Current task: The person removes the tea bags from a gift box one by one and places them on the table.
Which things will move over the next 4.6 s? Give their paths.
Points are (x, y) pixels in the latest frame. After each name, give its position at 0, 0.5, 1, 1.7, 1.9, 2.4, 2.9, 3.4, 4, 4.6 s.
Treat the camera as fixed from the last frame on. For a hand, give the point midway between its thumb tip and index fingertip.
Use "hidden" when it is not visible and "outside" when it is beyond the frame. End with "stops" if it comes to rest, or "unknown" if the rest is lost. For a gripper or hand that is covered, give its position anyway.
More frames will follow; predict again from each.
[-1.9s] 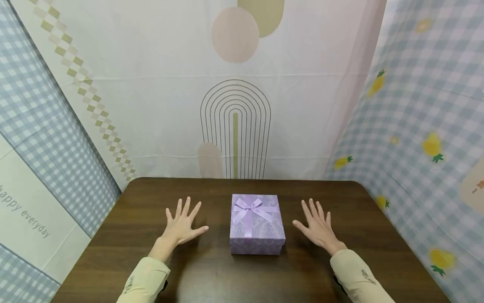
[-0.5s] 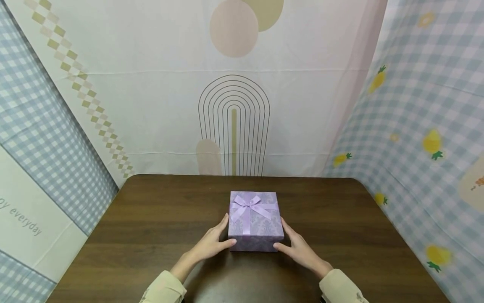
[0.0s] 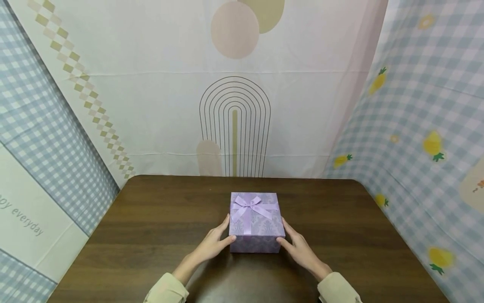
purple gift box lid with bow: (256, 215) (257, 213) (258, 212) (256, 211) (256, 207) (236, 200) (197, 206) (183, 221) (186, 228) (187, 228)
right hand: (281, 227) (282, 225) (283, 225) (282, 224) (282, 222) (263, 215) (226, 218) (211, 230) (211, 237) (213, 223)

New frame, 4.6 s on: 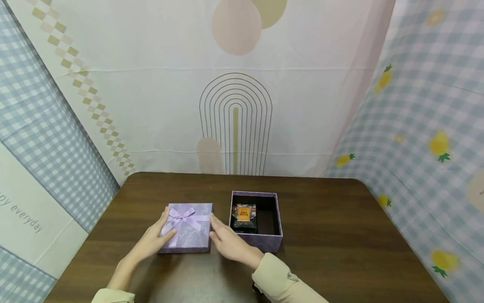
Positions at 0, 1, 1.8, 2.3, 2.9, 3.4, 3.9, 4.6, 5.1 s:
tea bag with orange label: (244, 216) (245, 216) (244, 214) (242, 211) (255, 201) (282, 193) (298, 205) (293, 214) (292, 214)
left hand: (174, 219) (235, 218) stops
right hand: (212, 223) (255, 210) (252, 212) (247, 212) (262, 203) (291, 195) (308, 206) (303, 218) (303, 214)

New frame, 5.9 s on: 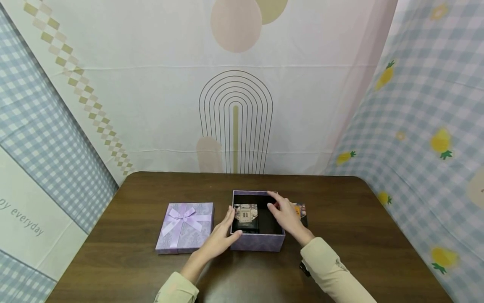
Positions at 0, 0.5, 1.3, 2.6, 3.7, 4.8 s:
beige and black tea bag: (247, 216) (247, 216) (246, 217) (243, 211) (253, 199) (290, 194)
right hand: (269, 198) (254, 205) (252, 217) (245, 216) (260, 204) (299, 199)

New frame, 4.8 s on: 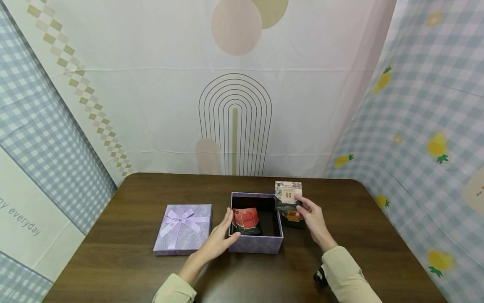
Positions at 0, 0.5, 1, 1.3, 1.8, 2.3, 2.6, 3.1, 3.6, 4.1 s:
beige and black tea bag: (288, 196) (305, 198) (321, 203) (321, 210) (319, 216) stops
right hand: (297, 201) (315, 203) (330, 207) (330, 213) (331, 220) (333, 222) (327, 212) (297, 200) (275, 200) (256, 206)

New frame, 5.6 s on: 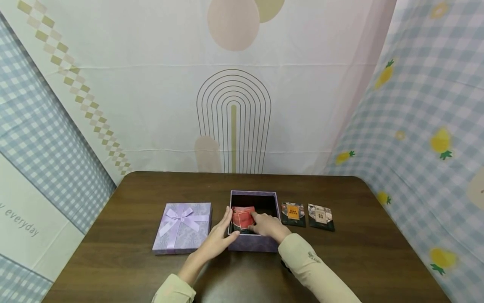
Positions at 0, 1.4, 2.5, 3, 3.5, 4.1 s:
red and black tea bag: (244, 220) (240, 212) (249, 201) (270, 195) (299, 198) (348, 204)
right hand: (251, 219) (244, 213) (259, 199) (281, 195) (310, 197) (357, 205)

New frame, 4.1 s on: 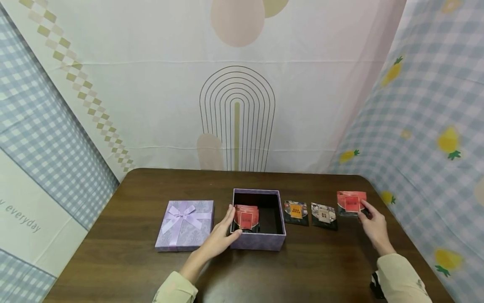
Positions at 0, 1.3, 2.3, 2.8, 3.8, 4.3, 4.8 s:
red and black tea bag: (352, 204) (351, 217) stops
right hand: (362, 205) (361, 214) (297, 195) (274, 195) (253, 213) (252, 220) (252, 213)

